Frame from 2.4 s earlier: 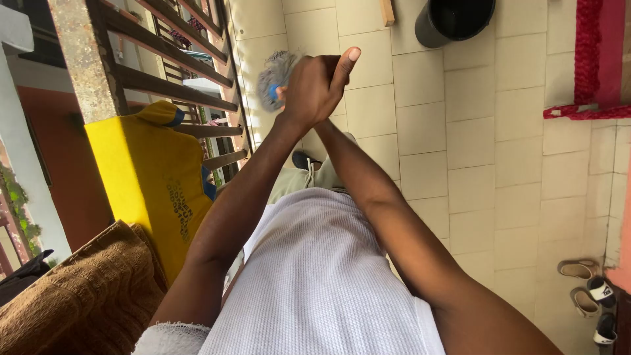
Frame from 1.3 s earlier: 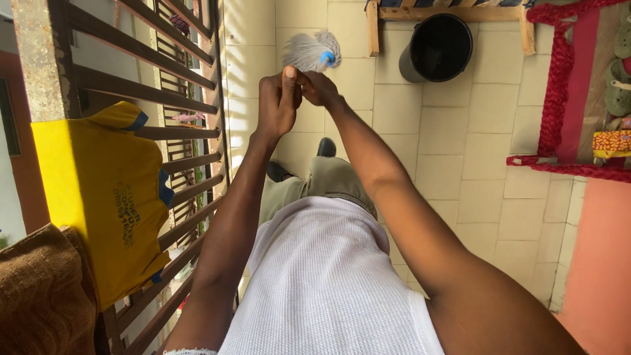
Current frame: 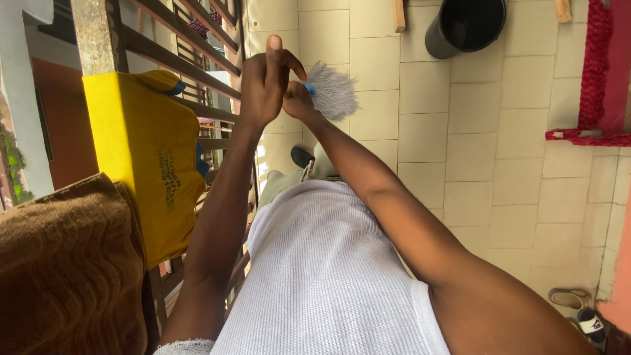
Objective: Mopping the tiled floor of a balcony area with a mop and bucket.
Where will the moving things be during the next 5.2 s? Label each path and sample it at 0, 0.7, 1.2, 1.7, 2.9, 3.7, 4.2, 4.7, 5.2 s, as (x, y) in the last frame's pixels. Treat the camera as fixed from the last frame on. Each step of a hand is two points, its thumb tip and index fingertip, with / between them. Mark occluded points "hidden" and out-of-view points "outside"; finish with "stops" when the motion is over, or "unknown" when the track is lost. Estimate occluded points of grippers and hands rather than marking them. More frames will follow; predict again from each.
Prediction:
grey string mop with wooden handle: (312, 90) (324, 147) (406, 153) (341, 161) (337, 151) (358, 168) (276, 112) (281, 156) (364, 123)
left hand: (270, 39)/(300, 78) (238, 79)/(276, 93) (292, 88)/(321, 106) (203, 54)/(252, 88) (224, 92)/(254, 103) (219, 73)/(272, 88) (210, 86)/(255, 101) (209, 99)/(227, 105) (270, 127)/(278, 126)
right hand: (276, 90)/(283, 96) (295, 134)/(303, 134) (334, 135)/(341, 133) (278, 124)/(286, 126) (298, 137)/(308, 139) (293, 130)/(298, 133) (243, 113)/(249, 109) (257, 149)/(264, 146) (311, 133)/(314, 129)

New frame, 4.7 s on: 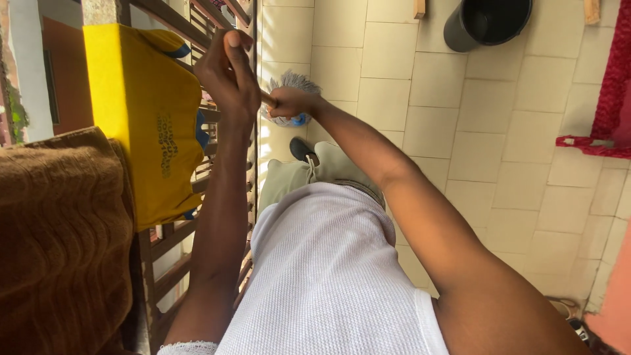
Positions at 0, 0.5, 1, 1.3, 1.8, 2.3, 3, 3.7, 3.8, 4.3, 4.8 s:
grey string mop with wooden handle: (294, 119) (382, 95) (405, 143) (372, 147) (288, 94) (293, 131) (387, 82) (412, 164) (409, 170) (346, 145) (291, 107)
left hand: (233, 31)/(249, 48) (291, 72)/(297, 79) (281, 57)/(317, 59) (242, 33)/(296, 44) (192, 38)/(249, 52) (222, 38)/(238, 47) (361, 85)/(371, 100) (387, 63)/(384, 84) (377, 57)/(378, 81) (276, 41)/(287, 71) (248, 56)/(263, 81)
right hand: (269, 115)/(276, 114) (324, 107)/(328, 103) (333, 124)/(344, 118) (305, 111)/(320, 117) (258, 85)/(267, 93) (262, 116)/(279, 118) (351, 101)/(355, 98) (357, 123)/(363, 128) (353, 124)/(359, 129) (296, 104)/(302, 108) (254, 104)/(260, 106)

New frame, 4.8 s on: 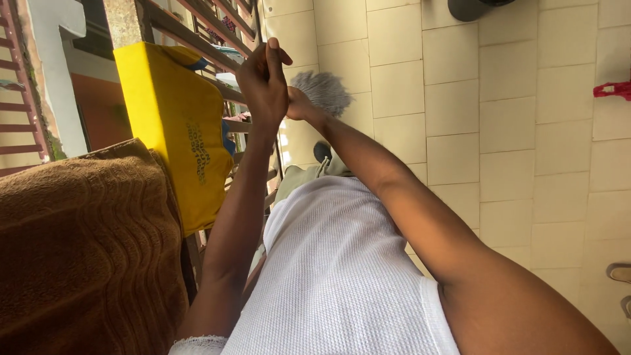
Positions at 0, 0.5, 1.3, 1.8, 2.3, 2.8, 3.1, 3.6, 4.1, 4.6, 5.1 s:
grey string mop with wooden handle: (312, 93) (343, 139) (399, 164) (320, 111) (290, 103) (306, 78) (296, 46) (276, 70) (309, 94) (321, 4) outside
left hand: (271, 40)/(286, 65) (271, 54)/(276, 71) (290, 85)/(307, 105) (257, 67)/(282, 91) (192, 46)/(208, 66) (180, 61)/(206, 80) (228, 63)/(248, 84) (244, 28)/(259, 49) (216, 29)/(239, 47) outside/(283, 9) outside
right hand: (273, 101)/(278, 103) (305, 124)/(317, 126) (324, 140)/(329, 145) (283, 110)/(286, 112) (257, 126)/(264, 126) (274, 101)/(273, 97) (281, 87)/(281, 84) (251, 109)/(241, 97) (277, 120)/(281, 115) (297, 62)/(298, 53) (333, 37)/(336, 31)

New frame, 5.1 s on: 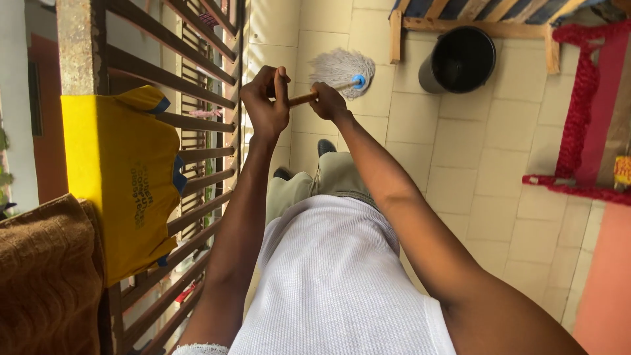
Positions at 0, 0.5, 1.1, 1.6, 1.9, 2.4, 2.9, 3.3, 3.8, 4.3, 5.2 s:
grey string mop with wooden handle: (357, 81) (365, 157) (317, 157) (287, 157) (296, 166) (370, 188) (366, 227) (299, 216) (242, 209) (281, 212) (334, 245)
left hand: (282, 68)/(286, 83) (235, 73)/(272, 95) (176, 109)/(227, 129) (256, 158)/(266, 159) (267, 170)/(272, 172) (282, 170)/(287, 174) (245, 187)/(271, 198) (170, 232)/(214, 239) (186, 266)/(211, 259) (185, 248)/(206, 236) (173, 194)/(230, 202)
right hand: (309, 100)/(313, 94) (309, 133)/(316, 129) (274, 129)/(279, 132) (250, 154)/(257, 148) (264, 177)/(270, 173) (313, 167)/(319, 163) (301, 186)/(308, 186) (256, 181)/(263, 183) (219, 192)/(218, 187) (249, 202)/(257, 198) (270, 192)/(284, 192)

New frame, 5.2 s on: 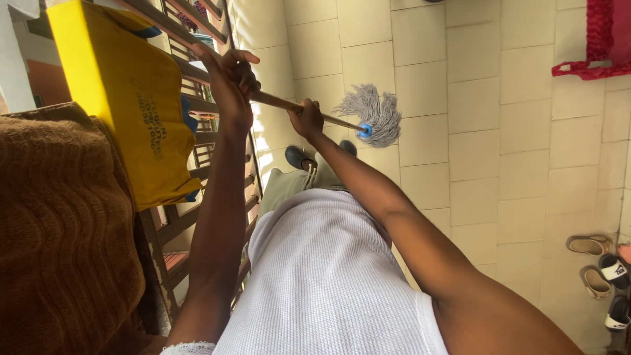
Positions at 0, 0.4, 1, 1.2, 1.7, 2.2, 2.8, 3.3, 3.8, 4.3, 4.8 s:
grey string mop with wooden handle: (364, 129) (291, 83) (257, 82) (283, 75) outside outside outside outside (436, 27) outside outside
left hand: (195, 50)/(252, 68) (149, 49)/(217, 63) (154, 32)/(193, 40) (153, 17)/(192, 26) (246, 26)/(268, 36) outside outside outside outside outside outside
right hand: (287, 109)/(301, 109) (246, 81)/(257, 84) (224, 104)/(233, 109) (245, 100)/(255, 102) (293, 56)/(294, 53) (324, 30)/(331, 23) outside/(354, 0) (370, 4)/(380, 4) (359, 32)/(368, 28) outside outside

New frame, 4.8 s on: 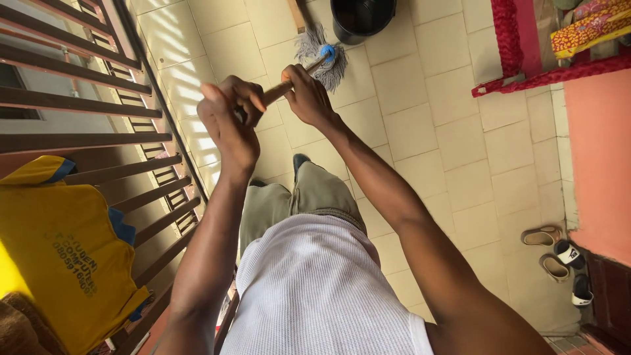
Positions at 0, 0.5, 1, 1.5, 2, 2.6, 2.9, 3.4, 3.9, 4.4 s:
grey string mop with wooden handle: (326, 53) (327, 43) (324, 76) (320, 56) (320, 81) (312, 11) (321, 54) (319, 59) (322, 37) (344, 126)
left hand: (202, 85)/(258, 107) (300, 105)/(311, 132) (330, 136)/(331, 156) (349, 156)/(345, 176) (340, 145)/(343, 166) (341, 102)/(332, 130) (326, 78)/(327, 118) (338, 99)/(326, 123) (317, 79)/(308, 114) (262, 52)/(278, 100)
right hand: (285, 89)/(287, 80) (295, 96)/(305, 98) (304, 108)/(310, 108) (310, 110)/(318, 118) (309, 117)/(317, 114) (302, 83)/(310, 83) (301, 88)/(312, 90) (305, 85)/(311, 85) (293, 82)/(303, 85) (299, 113)/(305, 121)

